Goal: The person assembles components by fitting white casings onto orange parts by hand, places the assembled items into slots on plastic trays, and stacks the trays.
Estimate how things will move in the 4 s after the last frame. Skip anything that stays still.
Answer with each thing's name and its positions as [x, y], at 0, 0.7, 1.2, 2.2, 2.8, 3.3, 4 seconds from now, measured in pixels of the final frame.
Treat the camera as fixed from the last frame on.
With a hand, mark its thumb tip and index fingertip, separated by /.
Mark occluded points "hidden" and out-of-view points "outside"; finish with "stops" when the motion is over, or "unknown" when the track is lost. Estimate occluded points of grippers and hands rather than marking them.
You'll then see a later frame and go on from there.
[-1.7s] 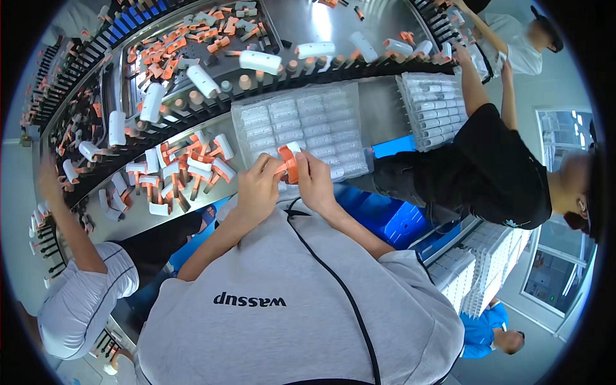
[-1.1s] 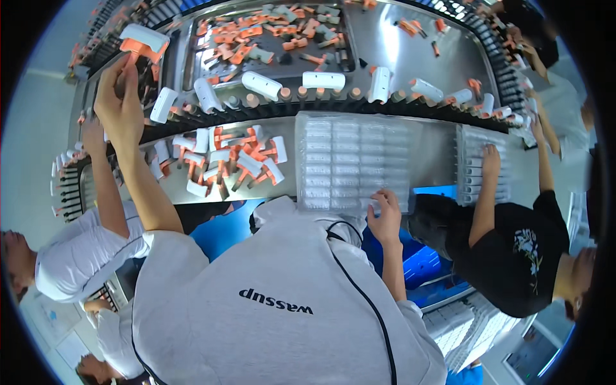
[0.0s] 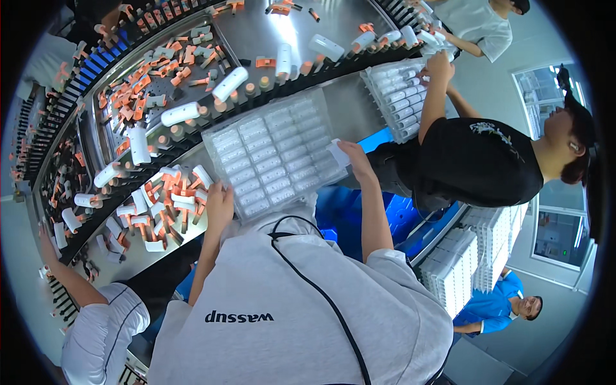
clear plastic tray: [276, 154] [288, 180] [292, 177] [475, 380] [481, 338] [476, 331] [454, 311]
thin white foam sheet: [276, 156] [282, 178] [285, 175] [477, 314] [449, 316] [465, 300] [446, 284]
white casing: [339, 153] [363, 178] [358, 184] hidden [369, 281] stops
left hand: [229, 188]/[222, 182] [232, 201]/[236, 185] [233, 210]/[232, 195] [472, 312]/[472, 327] [496, 315]/[492, 314] [471, 306]/[468, 308] [466, 290]/[465, 283]
right hand: [338, 142]/[335, 142] [367, 166]/[352, 165] [365, 175]/[349, 170] [351, 289]/[352, 285] [372, 276]/[373, 282] stops

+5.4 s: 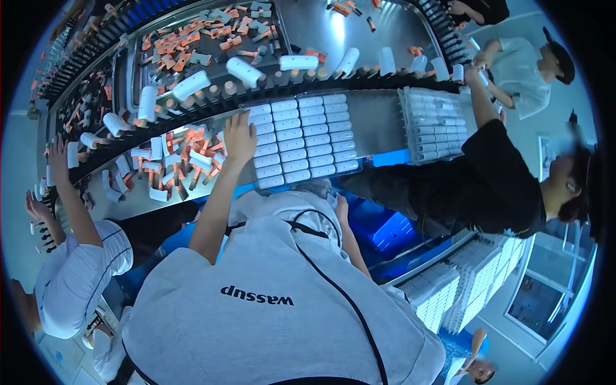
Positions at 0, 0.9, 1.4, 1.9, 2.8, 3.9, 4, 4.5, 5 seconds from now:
white casing: hidden [360, 194] [339, 147] [327, 139] stops
left hand: [253, 126]/[250, 112] [265, 115]/[260, 103] [268, 120]/[261, 108] [262, 120]/[255, 108] stops
right hand: [339, 192]/[328, 193] [369, 189]/[365, 188] [333, 145]/[339, 141] [322, 138]/[326, 136] stops

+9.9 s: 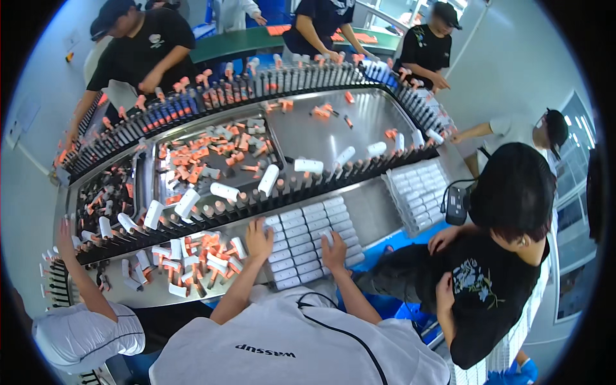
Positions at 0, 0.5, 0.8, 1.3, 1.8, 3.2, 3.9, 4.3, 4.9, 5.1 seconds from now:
white casing: [327, 236] [326, 234] [326, 235] [358, 223] [423, 157] hidden hidden hidden hidden hidden
white casing: [270, 221] [270, 221] [270, 221] [298, 232] [380, 129] hidden hidden hidden hidden hidden
white casing: hidden hidden hidden hidden hidden [295, 213] [291, 148] [259, 164] hidden hidden
white casing: hidden hidden hidden hidden hidden [311, 208] [346, 154] [286, 157] hidden hidden
white casing: hidden hidden hidden hidden hidden hidden hidden hidden [279, 212] [276, 226]
left hand: [269, 228]/[263, 217] [268, 227]/[261, 216] [265, 224]/[261, 217] [301, 237]/[297, 225] [375, 135]/[372, 123] [295, 216]/[292, 209] [293, 150]/[285, 152] [262, 173]/[250, 162] [238, 211]/[227, 197] [276, 234]/[275, 224]
right hand: [323, 236]/[328, 231] [322, 234]/[327, 230] [322, 236]/[327, 232] [354, 220]/[354, 222] [415, 150]/[411, 153] [312, 209]/[310, 202] [339, 151]/[342, 152] [286, 167]/[295, 160] [327, 207]/[326, 203] [316, 218]/[314, 211]

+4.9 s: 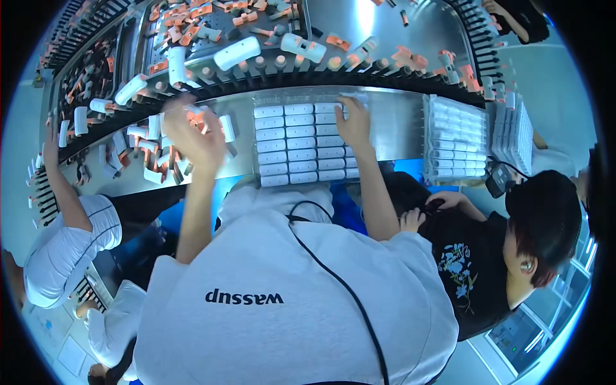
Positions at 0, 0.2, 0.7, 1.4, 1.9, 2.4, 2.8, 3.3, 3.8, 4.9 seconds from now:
white casing: [269, 112] [268, 115] [247, 118] [125, 87] hidden hidden hidden hidden hidden hidden
white casing: [327, 108] [319, 110] [300, 101] [164, 70] hidden hidden hidden hidden hidden hidden
white casing: hidden hidden hidden [243, 125] [269, 124] [196, 134] [83, 118] hidden hidden hidden
white casing: hidden hidden hidden [268, 111] [288, 112] [273, 124] [114, 94] hidden hidden hidden
white casing: hidden hidden hidden hidden hidden hidden hidden [219, 136] [258, 139] hidden
white casing: hidden hidden hidden hidden hidden hidden hidden [238, 121] [281, 126] hidden
left hand: [216, 104]/[200, 89] [268, 122]/[269, 109] [247, 124]/[240, 115] [143, 85]/[131, 90] [275, 130]/[274, 120] [208, 133]/[203, 124] [97, 107]/[100, 110] [91, 133]/[86, 132] [274, 143]/[271, 136] [80, 162]/[79, 157]
right hand: [338, 108]/[339, 103] [322, 113]/[321, 104] [301, 103]/[305, 88] [170, 89]/[180, 57] [297, 113]/[296, 104] [279, 132]/[283, 113] [127, 97]/[138, 89] [126, 159]/[118, 132] [299, 129]/[296, 118] [96, 176]/[89, 162]

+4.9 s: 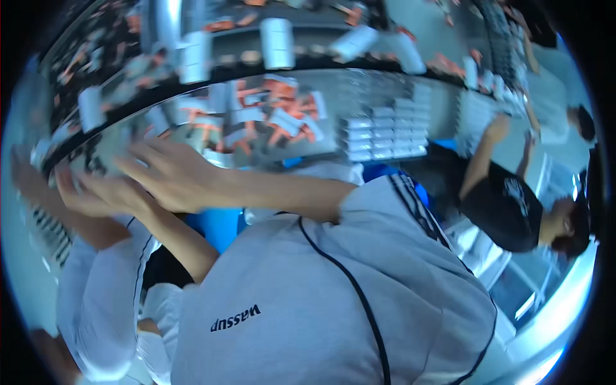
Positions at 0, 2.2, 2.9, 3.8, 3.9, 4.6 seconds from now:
white casing: hidden [378, 117] [89, 81] hidden hidden hidden
white casing: hidden hidden hidden [420, 90] [419, 91] [410, 84]
left hand: [108, 156]/[103, 149] [113, 169]/[104, 168] [110, 94]/[89, 94] [381, 113]/[381, 107] [380, 112]/[380, 106] [368, 112]/[370, 103]
right hand: [156, 172]/[140, 151] [371, 119]/[371, 108] [82, 101]/[97, 81] [418, 99]/[419, 93] [419, 97]/[419, 91] [413, 93]/[415, 86]

